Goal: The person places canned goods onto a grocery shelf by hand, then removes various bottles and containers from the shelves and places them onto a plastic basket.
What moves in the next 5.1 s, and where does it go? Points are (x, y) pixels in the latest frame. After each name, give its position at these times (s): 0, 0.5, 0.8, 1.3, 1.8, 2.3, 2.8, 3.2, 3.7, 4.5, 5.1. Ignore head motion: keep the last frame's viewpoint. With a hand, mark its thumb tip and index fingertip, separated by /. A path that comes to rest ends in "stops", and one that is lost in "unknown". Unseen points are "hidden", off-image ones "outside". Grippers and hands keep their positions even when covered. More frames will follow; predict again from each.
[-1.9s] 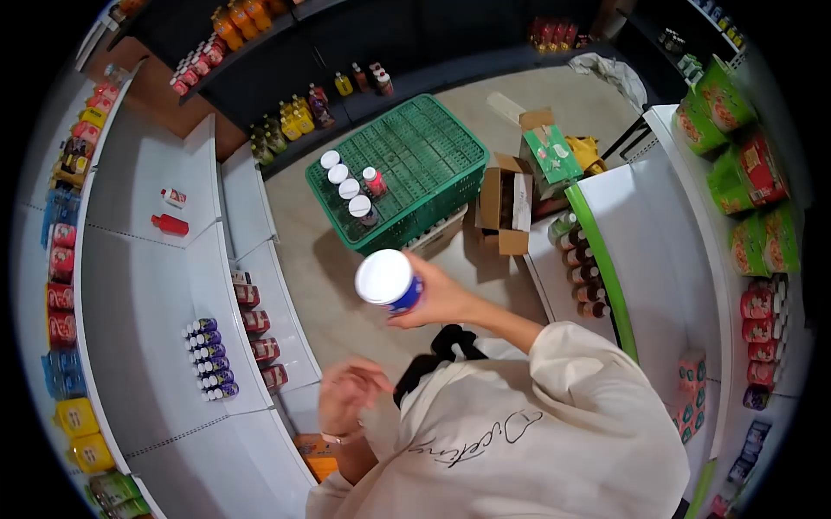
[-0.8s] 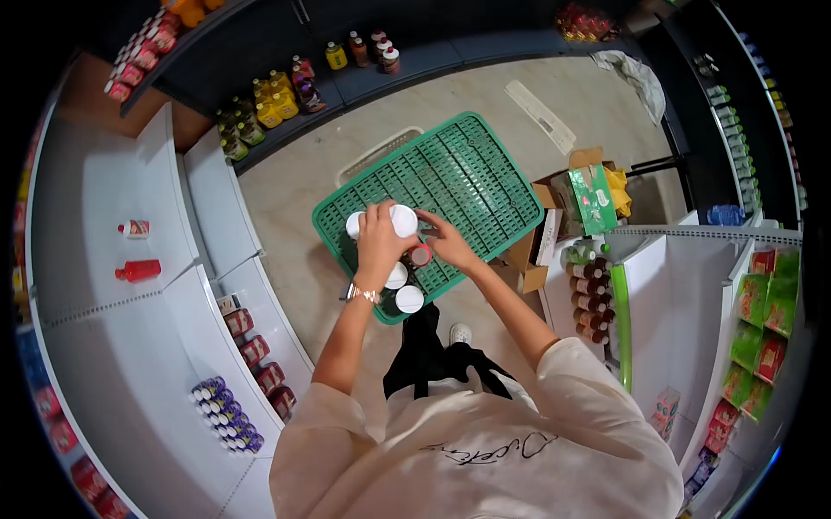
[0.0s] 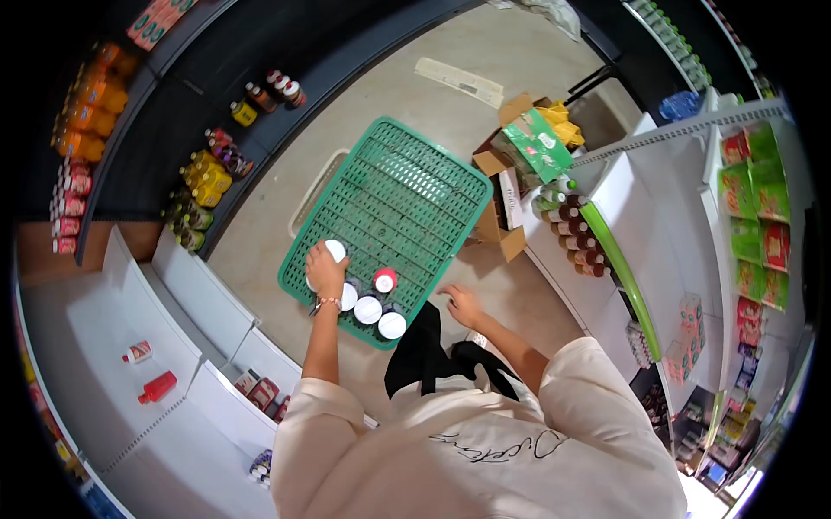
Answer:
blue can with white lid: hidden hidden (746, 383) (746, 383) (746, 383) (746, 383) (746, 383) (747, 382) (741, 387) (705, 454) (669, 490)
left hand: (345, 262)/(322, 243) (518, 332)/(523, 316) (536, 393)/(536, 382) (541, 383)/(535, 377) (581, 391)/(576, 386) (648, 407)/(646, 404) (720, 439)/(723, 438) (746, 404)/(753, 391) (741, 406)/(752, 396) (713, 476)/(715, 480) (677, 511)/outside
right hand: (450, 304)/(442, 292) (526, 365)/(524, 359) (532, 406)/(531, 402) (538, 458)/(535, 453) (551, 456)/(546, 452) (634, 440)/(633, 438) (715, 429)/(718, 425) (738, 401)/(744, 396) (735, 407)/(741, 398) (707, 467)/(710, 465) (678, 499)/(688, 499)

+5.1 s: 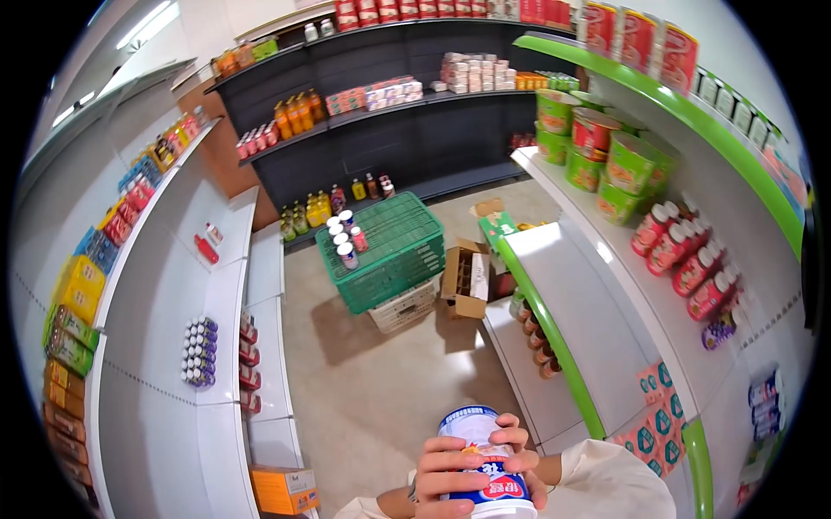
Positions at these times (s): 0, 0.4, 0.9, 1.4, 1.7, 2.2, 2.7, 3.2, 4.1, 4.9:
blue can with white lid: (483, 463) (396, 357) (346, 290) (337, 246) (341, 204) (361, 209) stops
left hand: (473, 506)/(444, 503) (381, 355)/(354, 337) (355, 285)/(335, 263) (336, 238)/(331, 223) (338, 201)/(336, 186) (359, 208)/(359, 197) (361, 211)/(356, 199) (361, 211)/(356, 198) (408, 327)/(419, 324) (514, 456)/(527, 460)
right hand: (508, 516)/(527, 489) (428, 383)/(407, 348) (361, 268)/(351, 265) (342, 227)/(341, 228) (343, 195)/(346, 195) (356, 207)/(360, 210) (387, 255)/(389, 256) (391, 270)/(396, 274) (417, 401)/(420, 402) (477, 482)/(485, 482)

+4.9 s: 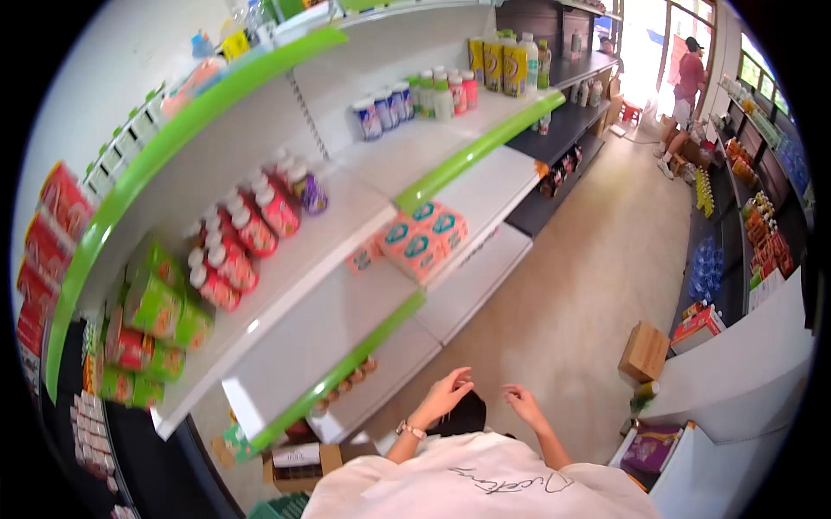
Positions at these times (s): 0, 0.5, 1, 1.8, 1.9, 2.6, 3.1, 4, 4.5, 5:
blue can with white lid: (367, 118) (367, 118) (367, 118) (383, 131) (398, 146) (434, 414) (467, 492) outside outside outside
left hand: (470, 385)/(469, 369) (456, 229)/(458, 208) (407, 127)/(393, 119) (404, 118)/(376, 115) (418, 130)/(383, 124) (440, 393)/(414, 426) (466, 483)/(454, 516) outside outside outside
right hand: (506, 395)/(503, 388) (454, 237)/(447, 229) (414, 133)/(405, 121) (415, 123)/(397, 107) (428, 139)/(403, 117) (441, 390)/(406, 420) (447, 494)/(446, 503) outside outside outside

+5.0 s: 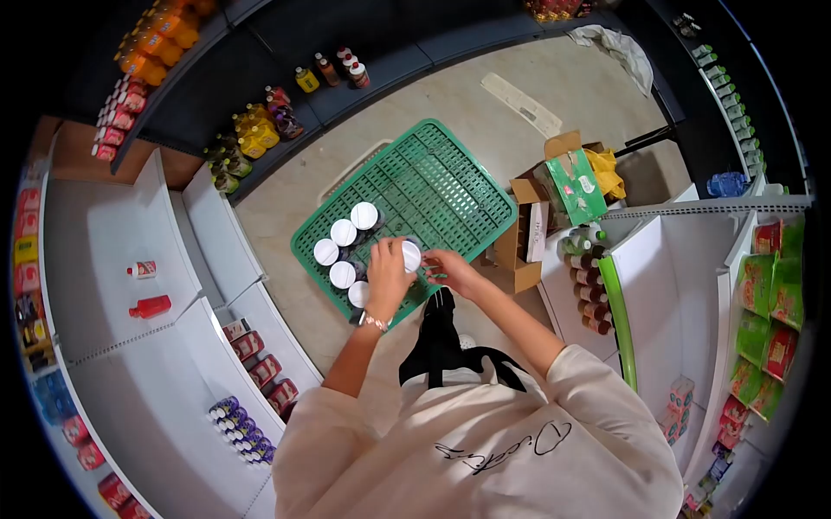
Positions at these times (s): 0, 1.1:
blue can with white lid: (406, 258) (408, 231)
left hand: (410, 274)/(403, 241) (431, 244)/(429, 213)
right hand: (428, 253)/(421, 260) (515, 308)/(515, 308)

